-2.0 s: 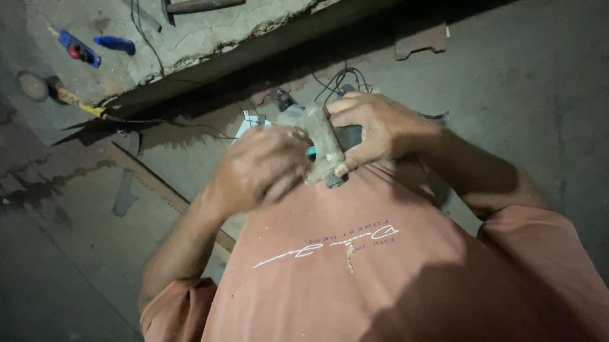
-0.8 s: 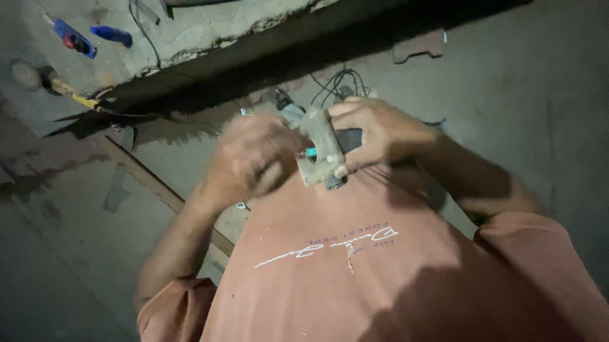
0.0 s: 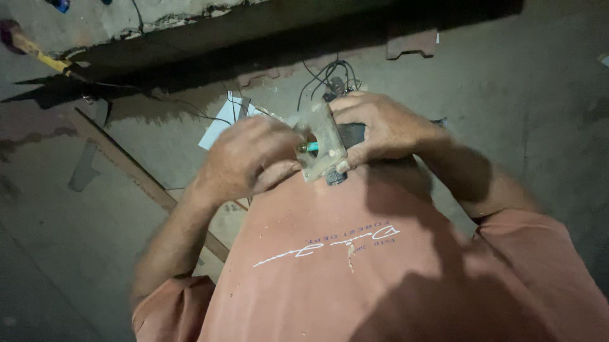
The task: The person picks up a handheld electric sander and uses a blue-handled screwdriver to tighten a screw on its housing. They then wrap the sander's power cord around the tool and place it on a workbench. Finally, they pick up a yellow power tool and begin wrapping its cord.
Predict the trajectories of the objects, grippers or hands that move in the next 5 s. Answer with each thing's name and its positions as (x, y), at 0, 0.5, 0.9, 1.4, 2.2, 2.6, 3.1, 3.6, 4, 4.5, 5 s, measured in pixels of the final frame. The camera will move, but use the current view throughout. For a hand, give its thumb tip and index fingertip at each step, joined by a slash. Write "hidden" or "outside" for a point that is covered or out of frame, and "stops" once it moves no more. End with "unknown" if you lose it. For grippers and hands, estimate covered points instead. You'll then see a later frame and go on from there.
blue handheld electric sander (trim router) with black cord: (345, 139) (347, 174) (365, 206) (420, 182) (498, 115) (585, 33) (517, 67) (474, 155) (481, 142) (522, 63) (483, 101)
left hand: (300, 167)/(294, 140) (318, 190)/(297, 191) (330, 240)/(328, 231) (369, 212)/(362, 159) (470, 174)/(471, 124) (453, 191)/(456, 158) (346, 202)/(336, 193) (490, 147)/(481, 122) (413, 141)/(399, 143) (464, 181)/(467, 161) (401, 173)/(389, 169)
right hand: (347, 172)/(325, 131) (350, 201)/(330, 166) (370, 232)/(355, 201) (433, 177)/(403, 151) (530, 180)/(469, 123) (594, 62)/(554, 5) (514, 108)/(525, 63) (485, 189)/(475, 145) (493, 173)/(484, 136) (547, 67)/(490, 66) (487, 110)/(469, 101)

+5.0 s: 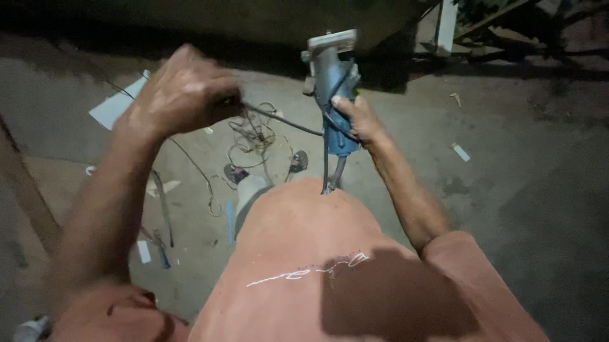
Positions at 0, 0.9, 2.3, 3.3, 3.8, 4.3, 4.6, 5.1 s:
blue handheld electric sander (trim router) with black cord: (335, 95) (363, 46) (356, 56) (331, 161) (356, 104) (364, 68) (369, 91) (333, 159)
left hand: (238, 104)/(227, 96) (303, 186)/(312, 169) (345, 188)/(344, 193) (305, 102)/(300, 96) (287, 165)/(285, 157) (331, 168)/(341, 157) (248, 142)/(251, 140) (287, 52)/(299, 52)
right hand: (334, 98)/(329, 98) (357, 54)/(347, 55) (361, 57)/(343, 62) (343, 171)/(332, 154) (361, 114)/(359, 98) (386, 64)/(361, 59) (382, 90)/(360, 91) (338, 164)/(333, 147)

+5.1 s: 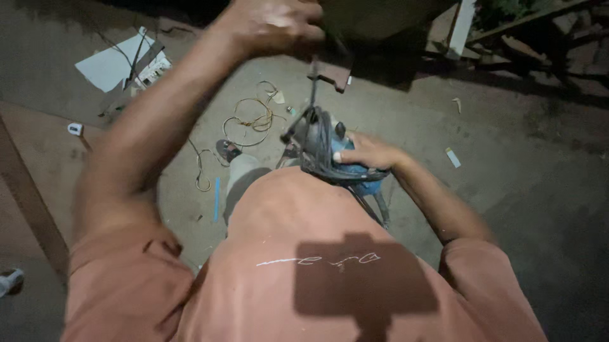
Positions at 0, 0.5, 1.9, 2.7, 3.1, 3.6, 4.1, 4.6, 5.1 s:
blue handheld electric sander (trim router) with black cord: (333, 152) (338, 150) (405, 22) (328, 129) (304, 141) (290, 151) (285, 145) (269, 86) (253, 36)
left hand: (304, 35)/(317, 37) (280, 141)/(280, 140) (260, 151)/(267, 144) (293, 98)/(294, 83) (277, 125)/(287, 107) (280, 129)/(294, 108) (278, 110)/(287, 95) (261, 29)/(265, 22) outside
right hand: (338, 158)/(335, 139) (352, 167)/(336, 143) (427, 20)/(410, 8) (335, 144)/(322, 129) (311, 164)/(310, 126) (306, 178)/(298, 137) (299, 170)/(293, 130) (274, 109)/(274, 71) (261, 55)/(268, 24)

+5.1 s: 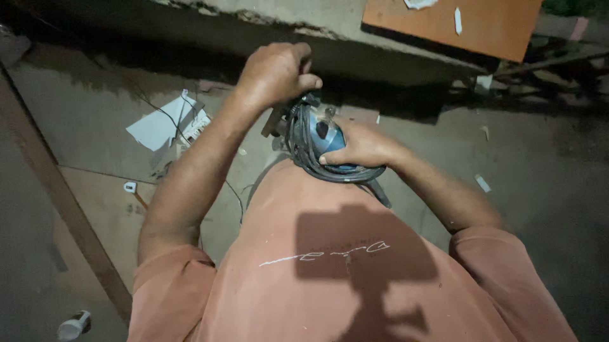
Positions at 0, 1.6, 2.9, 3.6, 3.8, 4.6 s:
blue handheld electric sander (trim router) with black cord: (314, 138) outside outside stops
left hand: (316, 84)/(301, 71) outside (274, 123)/(266, 121) (263, 117)/(257, 121) (253, 114)/(244, 114) outside
right hand: (326, 162)/(325, 123) (388, 36)/(394, 23) (380, 2)/outside (331, 35)/(323, 19) (324, 22)/(317, 1) (334, 67)/(335, 54)

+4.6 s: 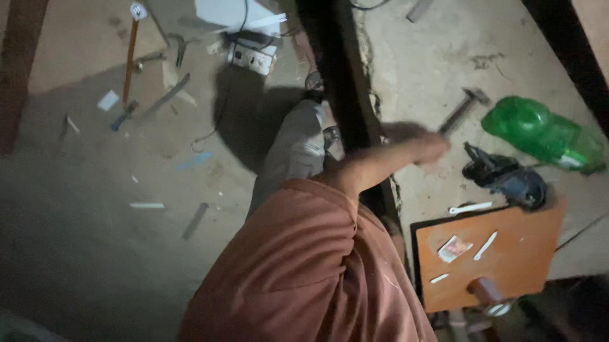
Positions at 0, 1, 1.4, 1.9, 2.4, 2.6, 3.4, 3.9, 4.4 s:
yellow angle grinder with sanding disc: hidden hidden hidden hidden outside outside (177, 25) (132, 113) outside
hammer with wooden handle: (455, 119) (438, 143) (438, 143) (438, 143) hidden hidden hidden hidden hidden
left hand: (465, 152)/(460, 148) (273, 160)/(269, 154) (202, 116)/(202, 115) (263, 174)/(255, 169) (284, 164)/(280, 166) (291, 159)/(287, 161) (274, 71)/(236, 61) (227, 193)/(227, 144) (238, 179)/(231, 172)
right hand: (379, 213)/(391, 200) (353, 152)/(354, 127) (335, 114)/(342, 91) outside outside outside (218, 86)/(197, 47) (132, 82)/(79, 109) (50, 1)/outside

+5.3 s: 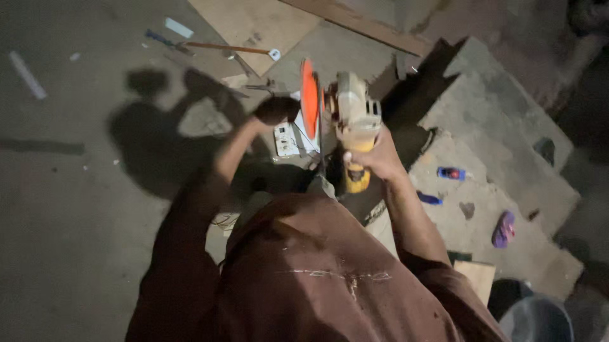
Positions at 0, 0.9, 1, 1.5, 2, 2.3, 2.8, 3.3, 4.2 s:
yellow angle grinder with sanding disc: (357, 131) (362, 120) (351, 142) (391, 101) (380, 101) (364, 139) (381, 99) (389, 116) (391, 85)
left hand: (300, 105)/(301, 112) (252, 72)/(244, 58) (282, 58)/(274, 44) (287, 162)/(287, 167) (288, 138)/(282, 131) (280, 71)/(275, 63) (313, 202)/(319, 204) (274, 135)/(270, 128) (341, 210)/(349, 209)
right hand: (348, 154)/(351, 127) (356, 128)/(353, 102) (348, 151)/(338, 121) (387, 99)/(385, 84) (390, 81)/(372, 84) (360, 139)/(350, 120) (372, 103)/(380, 85) (388, 106)/(375, 111) (389, 83)/(391, 72)

